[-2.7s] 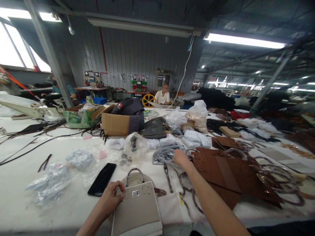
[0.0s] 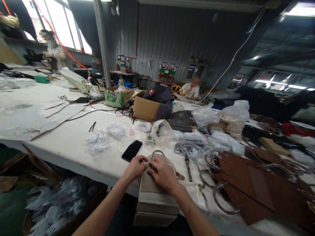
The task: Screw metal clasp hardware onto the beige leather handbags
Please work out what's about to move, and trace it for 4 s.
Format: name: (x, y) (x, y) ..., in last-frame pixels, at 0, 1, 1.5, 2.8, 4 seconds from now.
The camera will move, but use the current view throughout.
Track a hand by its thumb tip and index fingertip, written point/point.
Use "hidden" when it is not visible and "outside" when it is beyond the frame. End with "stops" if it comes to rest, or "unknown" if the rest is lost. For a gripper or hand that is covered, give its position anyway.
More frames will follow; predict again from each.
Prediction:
right hand: (149, 172)/(149, 168) (150, 169)/(147, 168) (149, 165)/(146, 164) (149, 169)/(145, 165) (170, 182)/(167, 182)

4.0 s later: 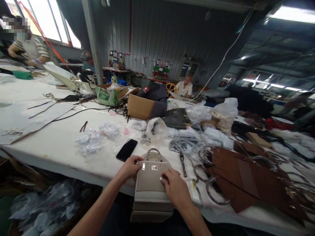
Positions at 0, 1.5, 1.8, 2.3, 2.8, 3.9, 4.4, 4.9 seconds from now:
long dark metal hand tool: (183, 165) (183, 165) (183, 165) (183, 165) (183, 165) (183, 165) (187, 165) (177, 162)
left hand: (141, 166)/(144, 161) (162, 167)/(165, 159) (164, 165)/(167, 163) (164, 166)/(167, 163) (163, 166)/(166, 163) (164, 166)/(166, 162) (164, 167)/(167, 164) (166, 167)/(168, 165)
right hand: (166, 179)/(163, 179) (170, 170)/(168, 170) (169, 169)/(167, 170) (170, 168)/(167, 169) (169, 167)/(166, 166) (172, 165)/(169, 164) (185, 151)/(185, 152) (175, 150)/(177, 163)

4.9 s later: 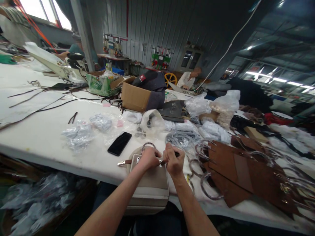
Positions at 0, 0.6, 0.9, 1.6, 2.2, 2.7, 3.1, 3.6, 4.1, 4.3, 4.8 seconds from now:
beige leather handbag: (150, 182) (150, 182) (150, 183) (150, 183) (151, 183) (150, 181) (150, 181) (145, 184) (142, 186) stops
long dark metal hand tool: (170, 158) (169, 159) (165, 160) (165, 159) (163, 152) (163, 155) (163, 158) (166, 157) (144, 158) (139, 156) (137, 155)
right hand: (169, 145)/(170, 158) (172, 141)/(174, 155) (165, 137)/(170, 150) (165, 141)/(168, 154) (160, 129)/(167, 140) unknown

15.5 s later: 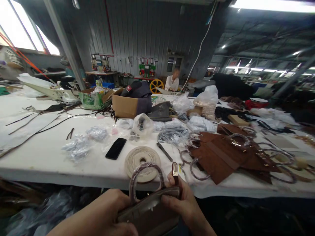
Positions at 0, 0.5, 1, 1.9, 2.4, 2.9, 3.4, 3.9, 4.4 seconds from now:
beige leather handbag: (149, 215) (143, 182) (144, 181) (144, 151) (145, 164) (146, 180) (147, 179) stops
left hand: (139, 229)/(137, 220) (138, 157)/(130, 160) (133, 160)/(131, 159) unknown
right hand: (164, 197)/(171, 185) (149, 152)/(150, 149) (148, 155)/(151, 151) (151, 161)/(157, 161) (175, 141)/(176, 140) (156, 159)/(156, 157) (154, 156)/(149, 153) (150, 159)/(145, 157) (151, 160)/(144, 157)

